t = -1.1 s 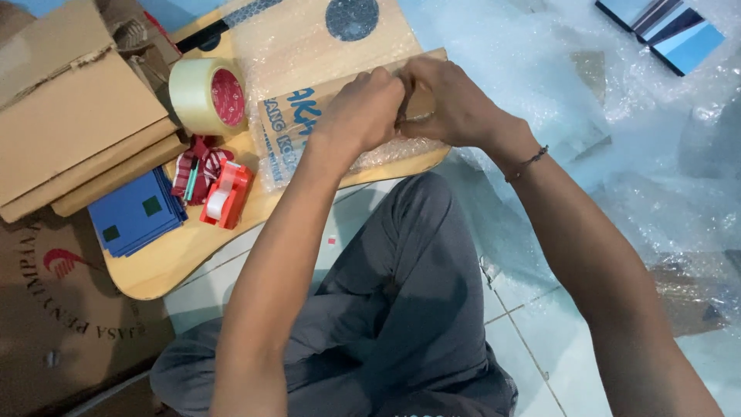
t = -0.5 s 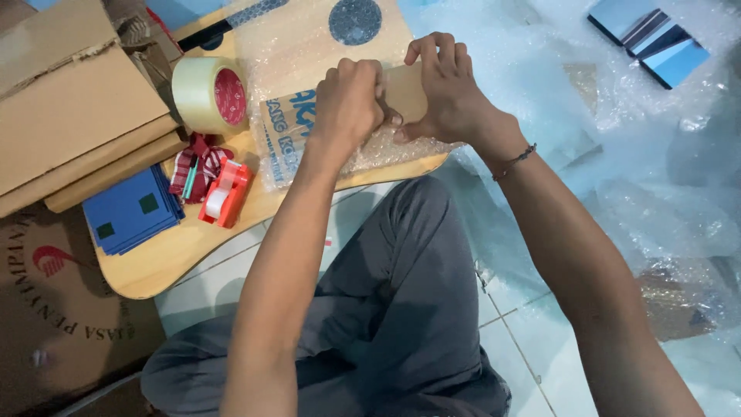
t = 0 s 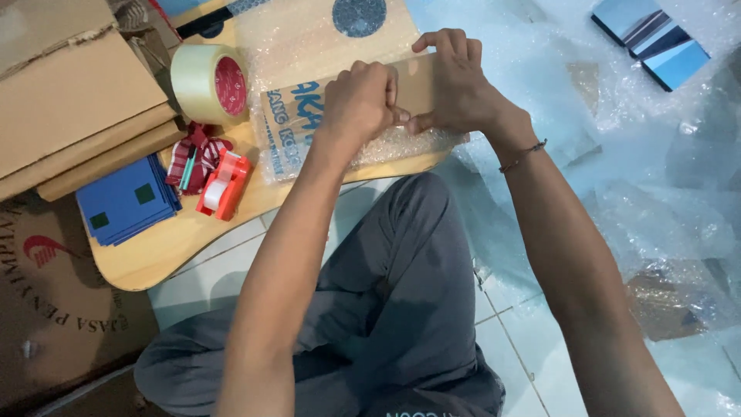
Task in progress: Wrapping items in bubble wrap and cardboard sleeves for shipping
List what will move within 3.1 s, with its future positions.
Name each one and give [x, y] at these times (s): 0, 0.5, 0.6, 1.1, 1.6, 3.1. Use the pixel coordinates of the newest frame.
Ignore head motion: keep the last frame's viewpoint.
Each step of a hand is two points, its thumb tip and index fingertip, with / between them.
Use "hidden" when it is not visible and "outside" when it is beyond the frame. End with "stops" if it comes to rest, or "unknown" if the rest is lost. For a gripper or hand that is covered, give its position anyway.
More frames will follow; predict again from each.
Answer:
cardboard sleeve package with blue lettering: [365, 108] [363, 116] [361, 114] [365, 116] [365, 118] [373, 126]
left hand: [399, 119]/[385, 110] [403, 123]/[389, 129] [393, 128]/[389, 130] [404, 155]/[399, 131] [387, 163]/[391, 153] [321, 332]/[317, 331]
right hand: [416, 139]/[421, 49] [419, 132]/[417, 40] [418, 131]/[415, 41] [422, 127]/[415, 41] [416, 125]/[405, 85] [402, 266]/[402, 263]

